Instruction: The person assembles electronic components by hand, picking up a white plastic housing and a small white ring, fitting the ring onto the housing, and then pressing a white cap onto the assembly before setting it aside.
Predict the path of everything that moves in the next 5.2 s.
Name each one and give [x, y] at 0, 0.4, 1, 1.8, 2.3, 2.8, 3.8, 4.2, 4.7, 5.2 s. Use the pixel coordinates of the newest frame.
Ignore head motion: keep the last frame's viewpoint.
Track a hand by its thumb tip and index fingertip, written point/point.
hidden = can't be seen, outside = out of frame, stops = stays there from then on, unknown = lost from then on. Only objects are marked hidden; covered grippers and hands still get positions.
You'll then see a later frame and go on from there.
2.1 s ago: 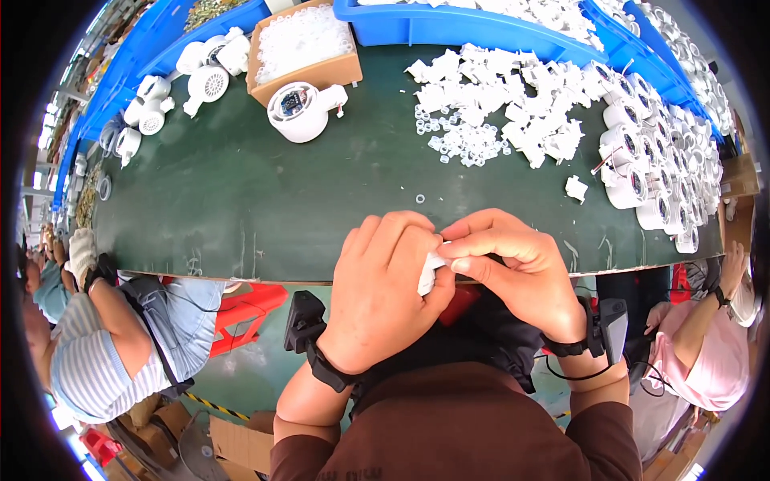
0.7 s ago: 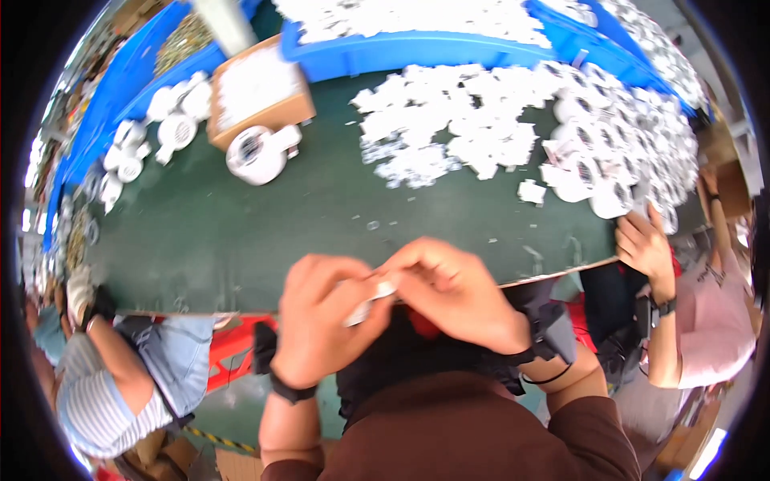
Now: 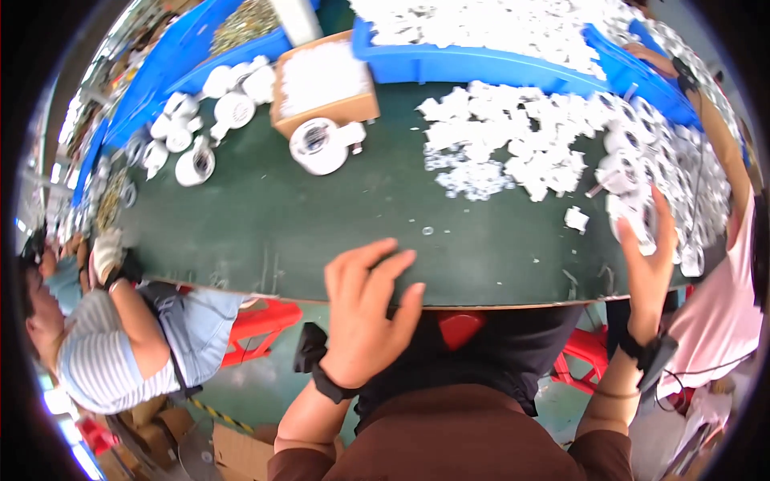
white cylindrical housing: [633, 221] [451, 273] [418, 292] [395, 305] [433, 328] [427, 320] [409, 292] [391, 303] [378, 318] [369, 302]
small white plastic cap: hidden hidden hidden [532, 181] [490, 253] [460, 275] [427, 272] [413, 278] [392, 262] [386, 261]
left hand: [402, 290]/[404, 256] [474, 304]/[439, 240] [428, 292]/[432, 272] [410, 288]/[409, 280] [434, 295]/[446, 300] [436, 294]/[443, 290] [424, 288]/[424, 255] [419, 288]/[413, 263] [388, 272]/[406, 265] [387, 273]/[388, 261]
right hand: [622, 223]/[647, 192] [456, 312]/[483, 247] [462, 288]/[457, 275] [531, 192]/[536, 175] [493, 263]/[495, 225] [465, 291]/[453, 257] [430, 298]/[434, 259] [436, 282]/[429, 262] [428, 273]/[418, 267] [446, 234]/[435, 229]

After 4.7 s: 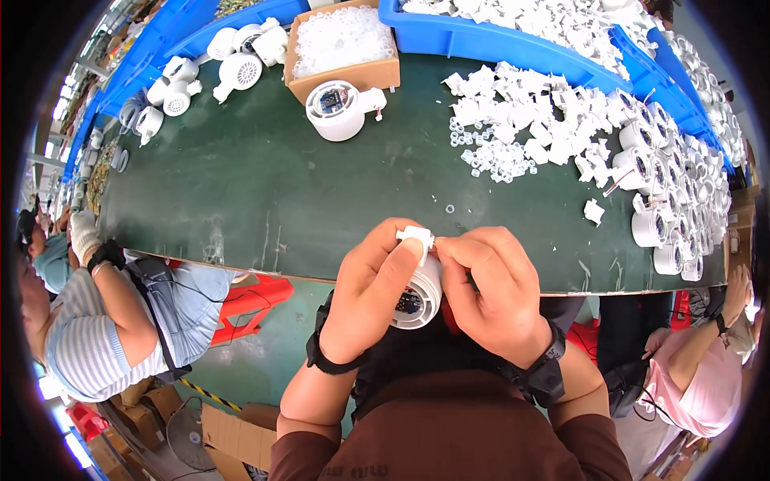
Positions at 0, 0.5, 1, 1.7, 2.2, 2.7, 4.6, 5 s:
white cylindrical housing: [413, 298] [403, 280] [443, 275] [461, 274] [429, 276] [207, 103] stops
white cylindrical housing: [633, 168] [633, 168] [633, 168] [633, 168] [633, 168] [626, 161] [486, 269] [477, 273]
small white plastic cap: [416, 238] [411, 236] [453, 252] [457, 256] [426, 257] hidden hidden hidden
small translucent ring: [450, 208] [450, 208] [477, 236] hidden hidden hidden hidden hidden
left hand: [413, 248]/[430, 242] [412, 249]/[413, 237] [447, 263]/[450, 238] [458, 262]/[459, 240] [413, 260]/[414, 248] [377, 236]/[372, 192] [470, 254]/[471, 240] [461, 257]/[460, 244]
right hand: [454, 252]/[448, 245] [473, 213]/[461, 207] [480, 242]/[475, 228] [472, 246]/[470, 237] [477, 253]/[468, 242] [606, 163]/[629, 143] [494, 257]/[495, 248] [594, 222]/[597, 200]

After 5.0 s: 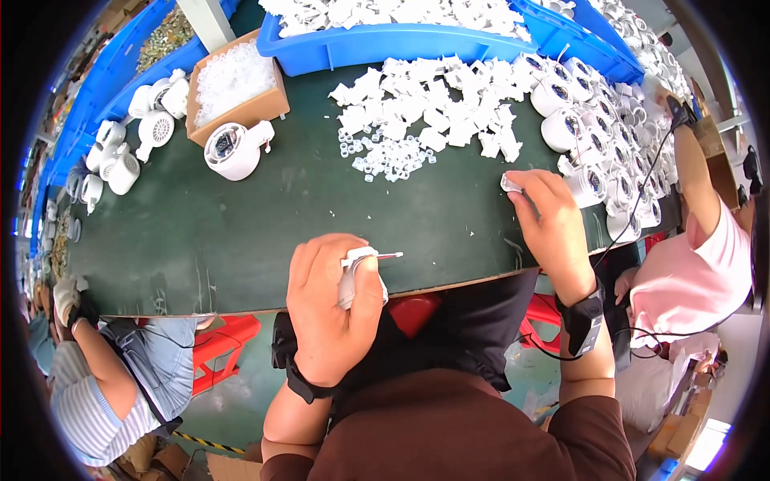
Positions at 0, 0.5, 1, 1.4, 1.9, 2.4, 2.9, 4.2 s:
white cylindrical housing: [361, 281] [374, 295] [336, 276] [342, 272] [344, 260] [342, 270] [328, 314] [351, 286]
small white plastic cap: [511, 183] [398, 244] [381, 262] [380, 260] [375, 255] [369, 254] [337, 251] [375, 256]
left hand: [367, 265]/[364, 253] [388, 277]/[388, 262] [360, 260]/[362, 238] [367, 273]/[366, 242] [370, 269]/[365, 239] [367, 270]/[363, 242] [327, 259]/[345, 248] [373, 268]/[367, 250]
right hand: [519, 195]/[515, 171] [406, 259]/[393, 221] [389, 285]/[373, 239] [386, 287]/[375, 242] [382, 281]/[381, 241] [374, 285]/[375, 246] [369, 265]/[364, 255] [444, 162]/[442, 153]

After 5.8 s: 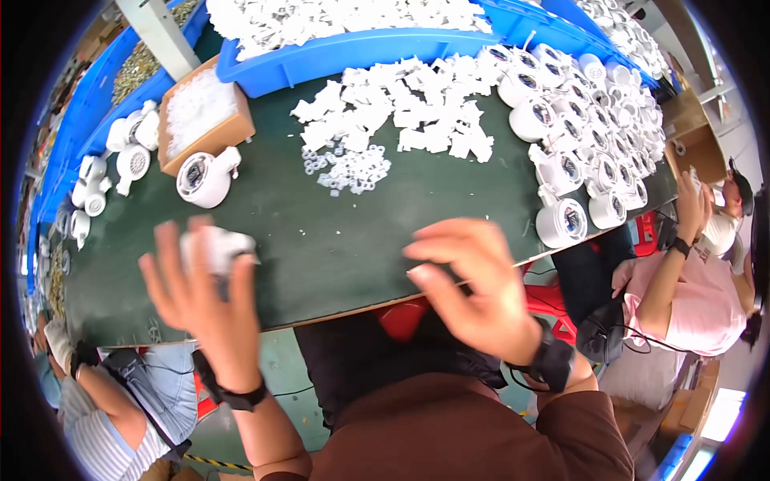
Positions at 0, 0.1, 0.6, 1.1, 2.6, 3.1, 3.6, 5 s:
white cylindrical housing: [218, 253] [94, 213] [94, 213] [94, 213] [94, 213] [94, 213] [94, 213] hidden
white cylindrical housing: [561, 222] [561, 222] [410, 263] [345, 296] [313, 307] [306, 285] [308, 292] [329, 305]
small white plastic cap: hidden hidden hidden hidden [426, 159] [358, 271] [358, 272] [371, 276]
left hand: [246, 267]/[212, 244] [205, 264]/[158, 241] [395, 292]/[382, 243] [369, 285]/[359, 252] [342, 278]/[342, 270] [341, 281]/[337, 242] [353, 292]/[349, 256] [362, 292]/[357, 268]
right hand: [424, 269]/[424, 239] [510, 235]/[539, 200] [418, 290]/[440, 227] [372, 294]/[355, 270] [430, 180]/[421, 143] [365, 293]/[347, 251] [365, 298]/[358, 256] [403, 202]/[399, 195]

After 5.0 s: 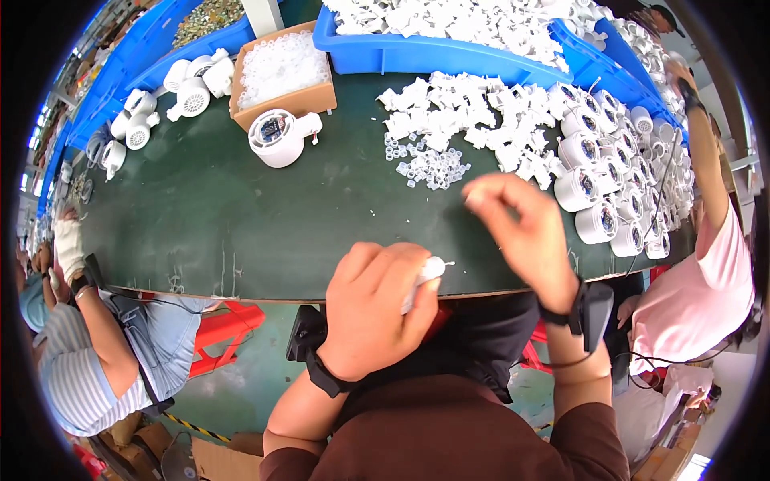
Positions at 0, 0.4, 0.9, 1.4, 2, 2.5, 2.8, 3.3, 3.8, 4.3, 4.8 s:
white cylindrical housing: [421, 281] [431, 286] [430, 283] [430, 283] [280, 221] [154, 187] stops
white cylindrical housing: [576, 190] [576, 190] [576, 190] [576, 190] [576, 190] [542, 216] [428, 261] [412, 272] [428, 277] [426, 283] [425, 291]
small white plastic cap: hidden hidden hidden hidden hidden hidden hidden hidden hidden [509, 153] [487, 200]
small translucent ring: hidden [466, 167] [446, 261] hidden hidden hidden hidden hidden hidden hidden hidden
left hand: [420, 282]/[422, 257] [432, 280]/[436, 257] [433, 277]/[435, 256] [430, 274]/[435, 257] [320, 239]/[274, 190] [405, 283]/[404, 242] [440, 272]/[421, 223] [413, 268]/[415, 251] [430, 270]/[428, 259] [429, 268]/[424, 264] [427, 273]/[427, 266]
right hand: [470, 206]/[467, 199] [478, 167]/[478, 156] [450, 266]/[442, 255] [451, 259]/[439, 248] [534, 217]/[560, 195] [521, 241]/[560, 192] [430, 298]/[449, 248] [444, 270]/[443, 256] [443, 272]/[441, 262] [514, 164]/[520, 144] [491, 193]/[495, 197]

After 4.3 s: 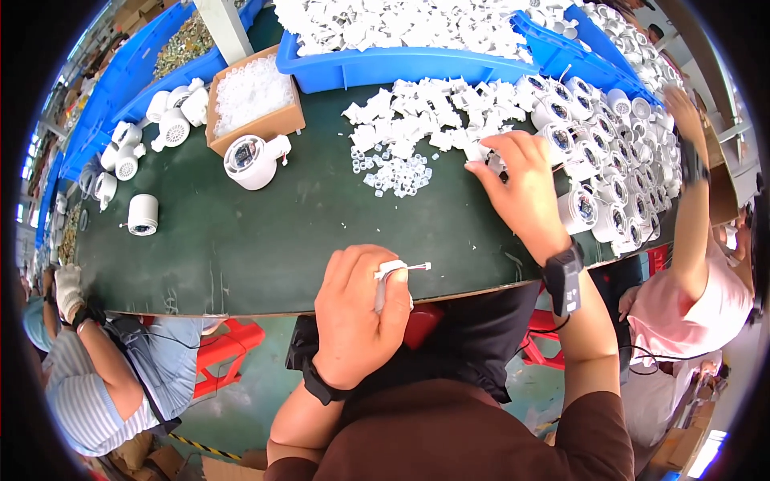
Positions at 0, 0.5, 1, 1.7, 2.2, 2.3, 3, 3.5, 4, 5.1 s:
white cylindrical housing: [392, 289] [392, 297] [389, 308] [376, 270] [382, 272] [385, 274] [399, 270] [389, 284] [392, 285] [197, 209]
small white plastic cap: [478, 153] [457, 202] [408, 270] [397, 266] [395, 265] [397, 263] [408, 256] [404, 266] [401, 273] hidden
small translucent ring: hidden hidden hidden [432, 157] [432, 157] [432, 157] [432, 157] [416, 264] hidden hidden
left hand: [398, 274]/[395, 271] [397, 279]/[397, 273] [402, 293]/[404, 279] [380, 273]/[380, 238] [398, 282]/[392, 252] [406, 282]/[395, 252] [405, 270]/[404, 243] [402, 278]/[397, 257] [401, 278]/[396, 260] [301, 260]/[255, 216]
right hand: [485, 163]/[488, 142] [460, 195]/[464, 198] [428, 274]/[403, 256] [402, 290]/[395, 247] [404, 291]/[404, 257] [404, 291]/[405, 257] [448, 160]/[444, 150] [433, 263]/[423, 253] [411, 265]/[406, 254] [469, 293]/[481, 263]

